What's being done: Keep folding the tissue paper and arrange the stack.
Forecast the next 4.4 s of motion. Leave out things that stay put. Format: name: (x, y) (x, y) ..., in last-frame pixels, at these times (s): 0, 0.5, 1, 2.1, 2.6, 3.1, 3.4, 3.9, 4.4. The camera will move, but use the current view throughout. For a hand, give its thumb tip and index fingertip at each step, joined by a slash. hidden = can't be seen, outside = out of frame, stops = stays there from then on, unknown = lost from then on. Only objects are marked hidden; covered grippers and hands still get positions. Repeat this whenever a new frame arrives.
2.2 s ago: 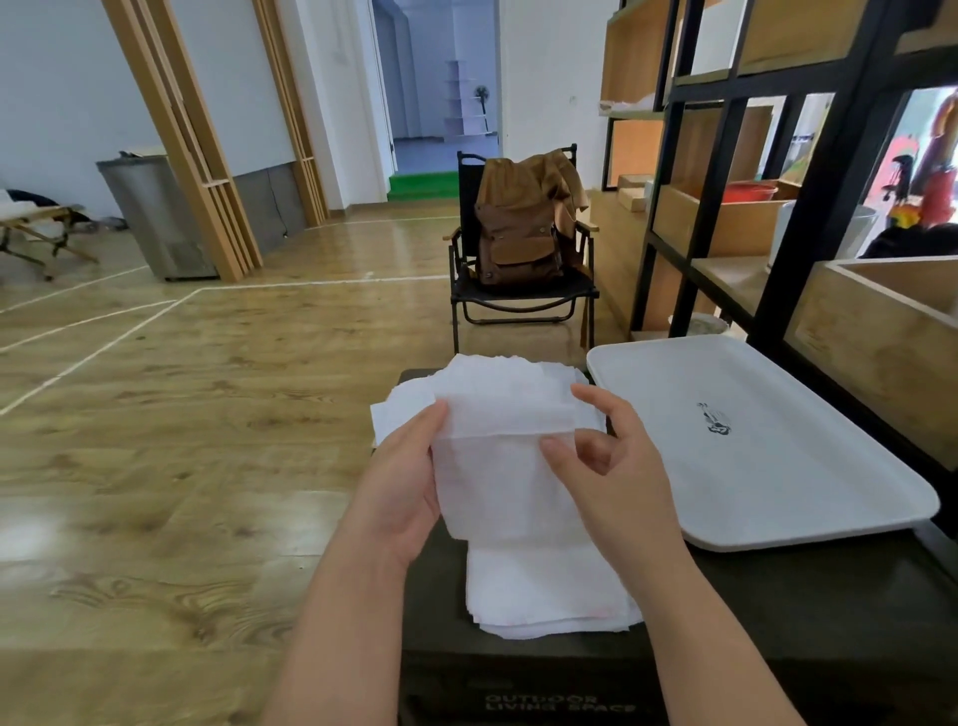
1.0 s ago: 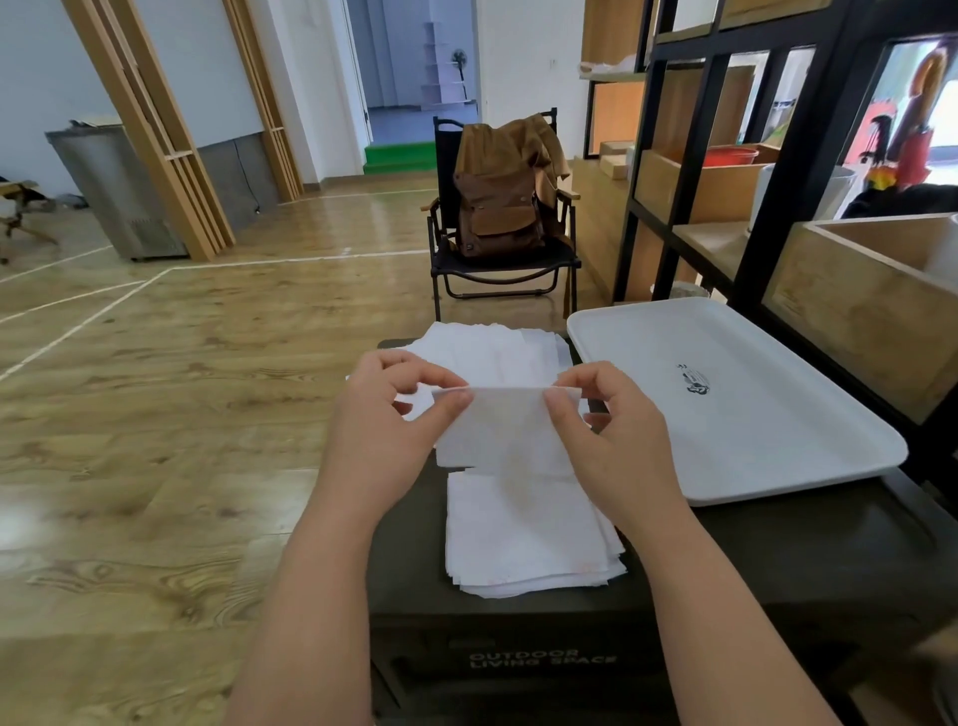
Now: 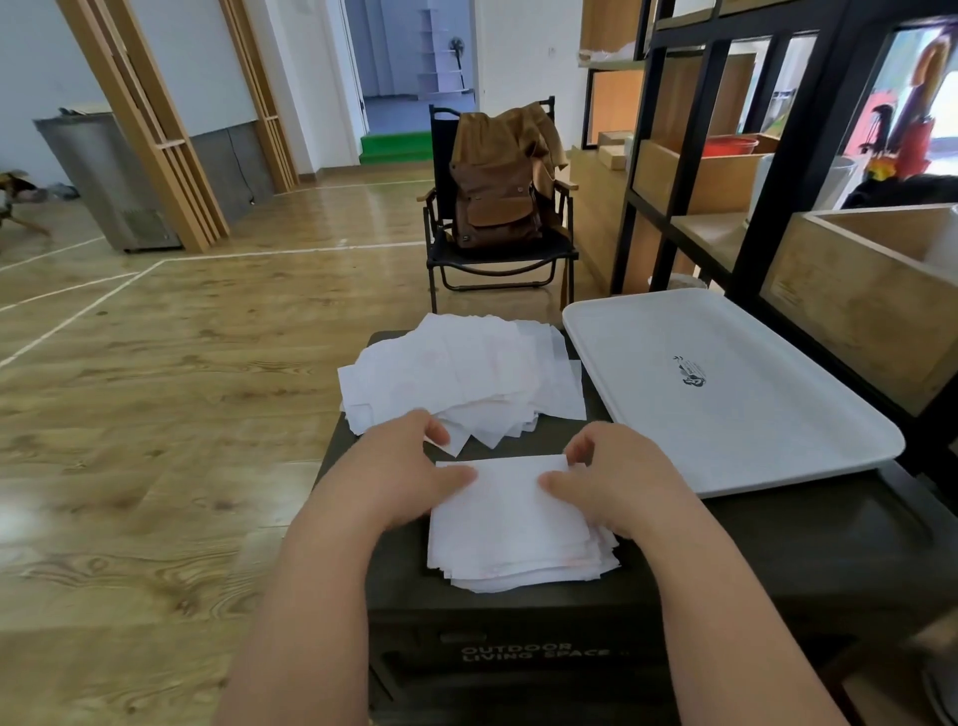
pink-printed white tissue: (479, 367) (479, 367) (489, 376) (498, 438) (502, 417) (523, 511) (522, 511) (521, 510) (532, 508)
left hand: (467, 461)/(447, 439) (477, 395)/(475, 357) (444, 333)/(472, 361) (480, 396)/(486, 383) (465, 351)/(463, 362) (469, 463)/(469, 432) (440, 447)/(431, 456) (409, 498)/(417, 495) (442, 468)/(442, 470)
right hand: (543, 470)/(565, 460) (537, 428)/(547, 405) (537, 401)/(547, 382) (530, 393)/(528, 370) (553, 360)/(547, 372) (537, 450)/(549, 429) (543, 442)/(559, 424) (606, 469)/(612, 496) (573, 447)/(588, 460)

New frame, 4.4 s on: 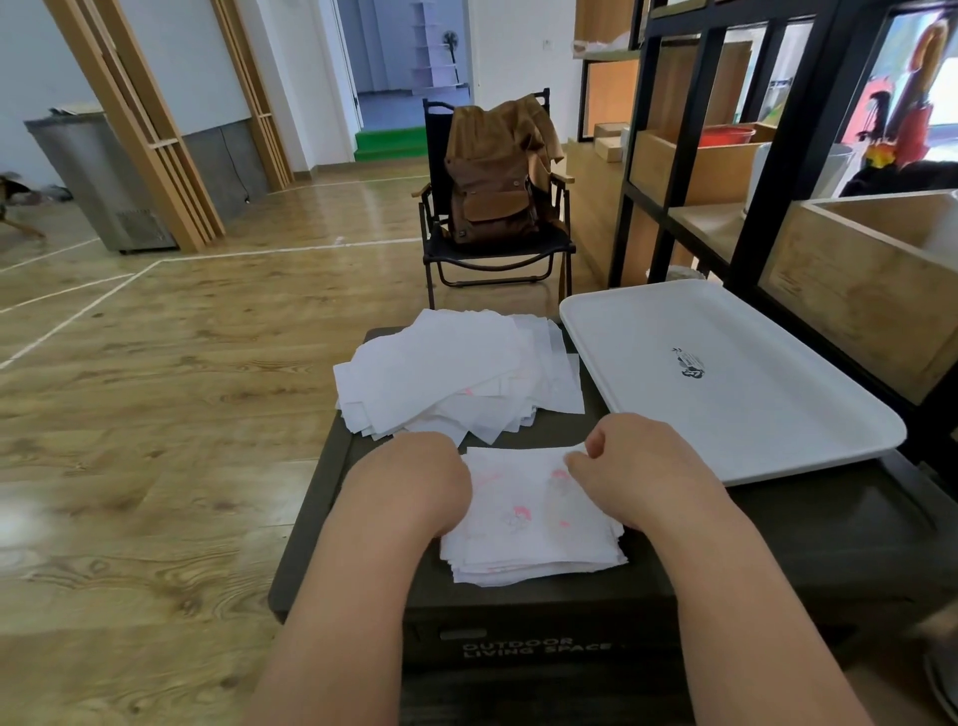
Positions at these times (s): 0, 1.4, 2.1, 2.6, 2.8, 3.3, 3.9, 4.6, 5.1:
plain white tissue: (434, 367) (434, 367) (434, 367) (480, 354) (497, 397) (498, 415) (511, 441) (529, 506) (529, 506)
left hand: (439, 465)/(439, 467) (468, 459)/(460, 466) (461, 379)/(453, 333) (432, 323)/(465, 332) (430, 333)/(462, 342) (453, 389)/(469, 363) (469, 399)/(471, 400) (454, 384)/(425, 357) (444, 394)/(446, 360)
right hand: (571, 442)/(587, 455) (570, 437)/(579, 452) (538, 428)/(545, 432) (533, 376)/(548, 353) (537, 357)/(564, 319) (530, 382)/(525, 358) (547, 393)/(546, 413) (549, 440)/(575, 433) (534, 419)/(548, 420)

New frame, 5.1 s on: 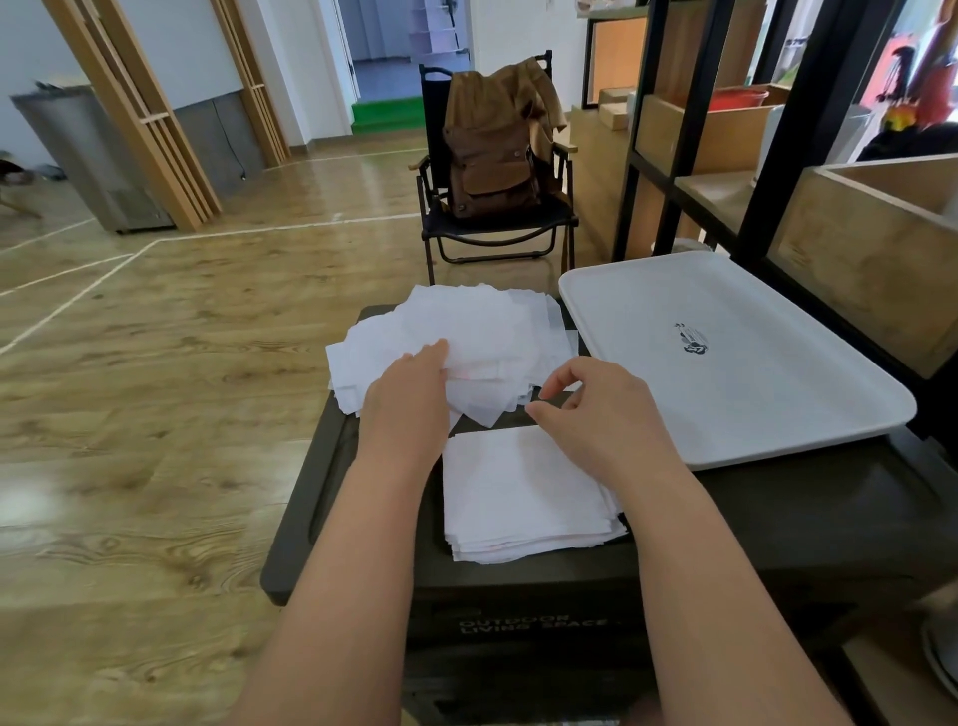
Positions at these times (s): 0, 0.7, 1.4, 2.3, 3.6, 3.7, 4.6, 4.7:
plain white tissue: (464, 341) (474, 373) (487, 381) (492, 393) (505, 487) stops
pink-printed white tissue: hidden hidden hidden hidden (476, 339) (476, 339) (466, 373) (466, 376)
left hand: (438, 373)/(440, 338) (435, 312)/(466, 327) (466, 363)/(477, 322) (466, 353)/(473, 343) (444, 342)/(437, 295) (454, 364)/(454, 315) (424, 292)/(455, 311) (425, 293)/(457, 316)
right hand: (530, 398)/(544, 399) (527, 329)/(514, 310) (506, 356)/(516, 310) (518, 365)/(523, 338) (551, 381)/(555, 374) (541, 386)/(543, 381) (506, 350)/(524, 318) (504, 343)/(534, 305)

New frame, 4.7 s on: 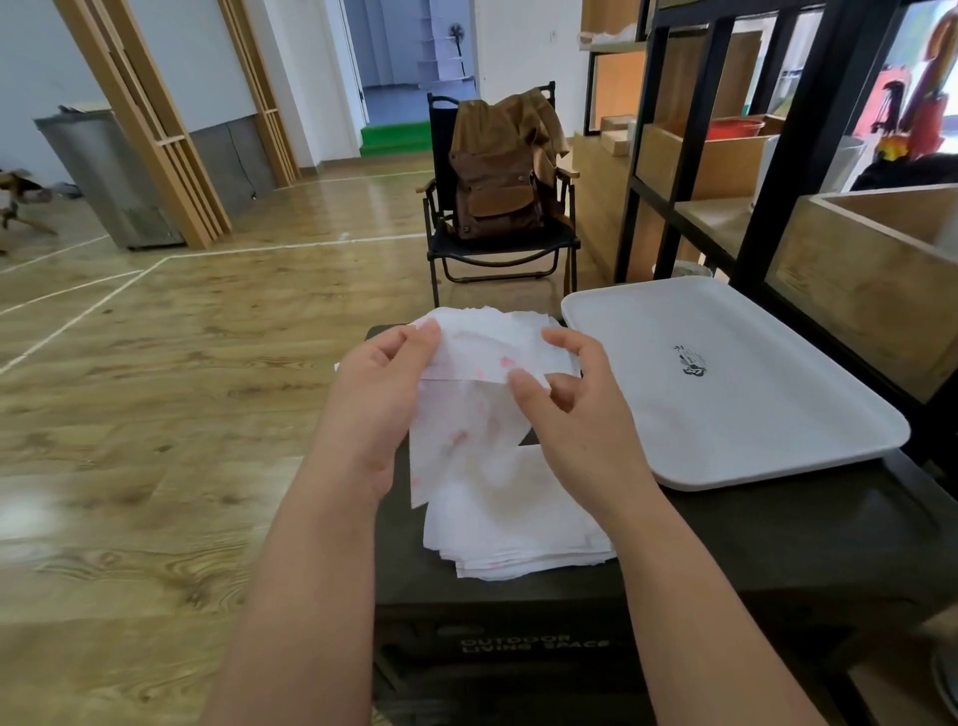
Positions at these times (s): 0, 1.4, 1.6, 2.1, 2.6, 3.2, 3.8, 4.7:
pink-printed white tissue: (472, 395) (493, 407) (500, 394) (513, 493) (519, 498) (519, 498) (519, 498) hidden
pink-printed white tissue: hidden hidden hidden (472, 375) (472, 375) (480, 375) (475, 359) (514, 478)
left hand: (434, 316)/(464, 338) (457, 361)/(459, 363) (453, 336)/(459, 344) (479, 459)/(463, 431) (417, 394)/(399, 370) (453, 372)/(461, 379) (448, 326)/(474, 333) (474, 424)/(470, 443)
right hand: (508, 365)/(538, 328) (530, 362)/(530, 349) (550, 341)/(550, 340) (533, 431)/(546, 420) (554, 431)/(566, 405) (539, 414)/(544, 401) (524, 361)/(538, 337) (533, 421)/(536, 390)

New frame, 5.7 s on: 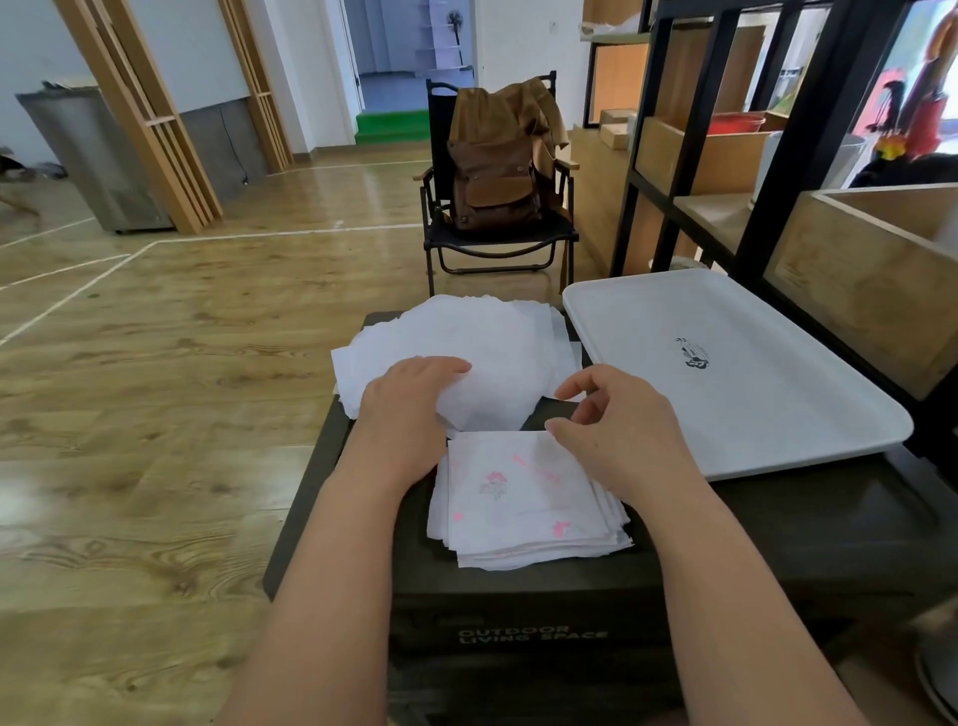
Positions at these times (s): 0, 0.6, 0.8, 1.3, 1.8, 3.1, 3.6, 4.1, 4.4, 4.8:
plain white tissue: (482, 370) (499, 352) (505, 328) (504, 415) (502, 414) (518, 485) stops
pink-printed white tissue: hidden hidden hidden hidden hidden (472, 353) (472, 353) (471, 345) (466, 374) (463, 385)
left hand: (426, 417)/(464, 365) (446, 326)/(469, 333) (443, 293)/(469, 302) (473, 368)/(483, 340) (480, 382)/(482, 370) (454, 409)/(422, 443) (449, 374)/(453, 344) (438, 314)/(433, 377) (439, 317)/(472, 367) (454, 327)/(434, 279)
right hand: (547, 418)/(556, 395) (539, 378)/(560, 349) (529, 357)/(567, 306) (539, 358)/(538, 326) (519, 403)/(514, 373) (564, 420)/(587, 454) (559, 404)/(579, 417) (541, 367)/(546, 375) (521, 356)/(556, 311) (508, 364)/(507, 337)

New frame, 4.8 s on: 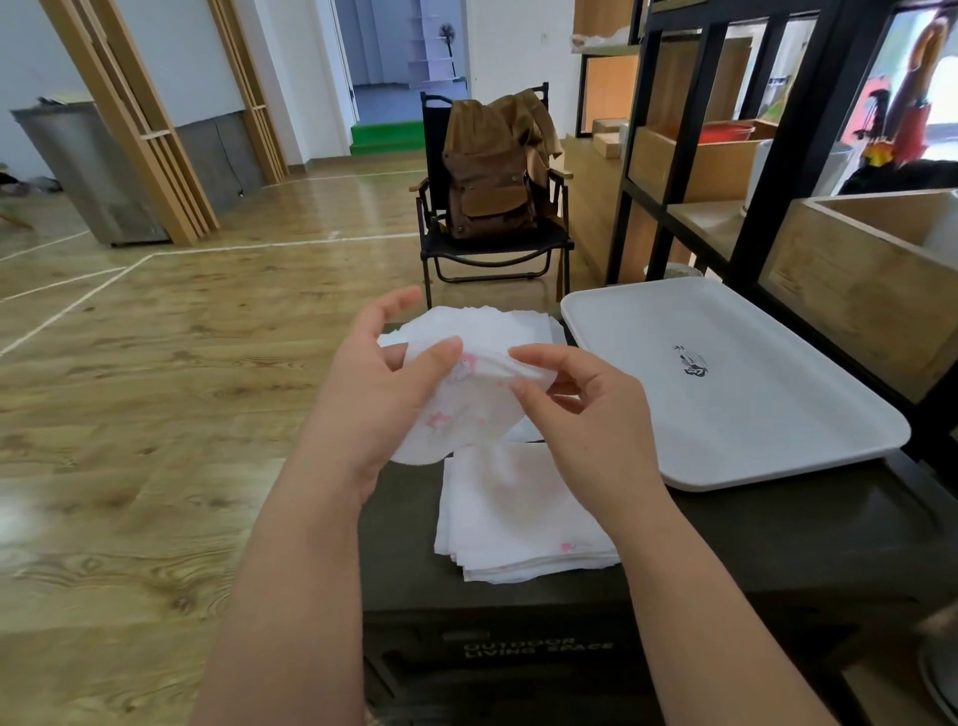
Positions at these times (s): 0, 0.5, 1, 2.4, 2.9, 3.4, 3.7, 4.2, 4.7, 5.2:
pink-printed white tissue: (467, 398) (482, 396) (496, 403) (525, 500) stops
plain white tissue: hidden hidden hidden (475, 389) (475, 389) (475, 389) (475, 389) (469, 390) (466, 380) (456, 386)
left hand: (456, 341)/(436, 294) (470, 358)/(480, 342) (471, 354)/(476, 355) (443, 441)/(462, 377) (463, 385)/(417, 392) (459, 423)/(451, 444) (453, 423)/(443, 446) (440, 427)/(441, 445) (439, 373)/(434, 383) (419, 371)/(446, 352)
right hand: (510, 377)/(510, 350) (525, 363)/(528, 347) (535, 358)/(539, 354) (555, 389)/(566, 391) (549, 393)/(555, 397) (549, 394)/(555, 399) (548, 395)/(553, 400) (546, 397)/(551, 402) (548, 395)/(554, 399) (545, 392)/(551, 391)

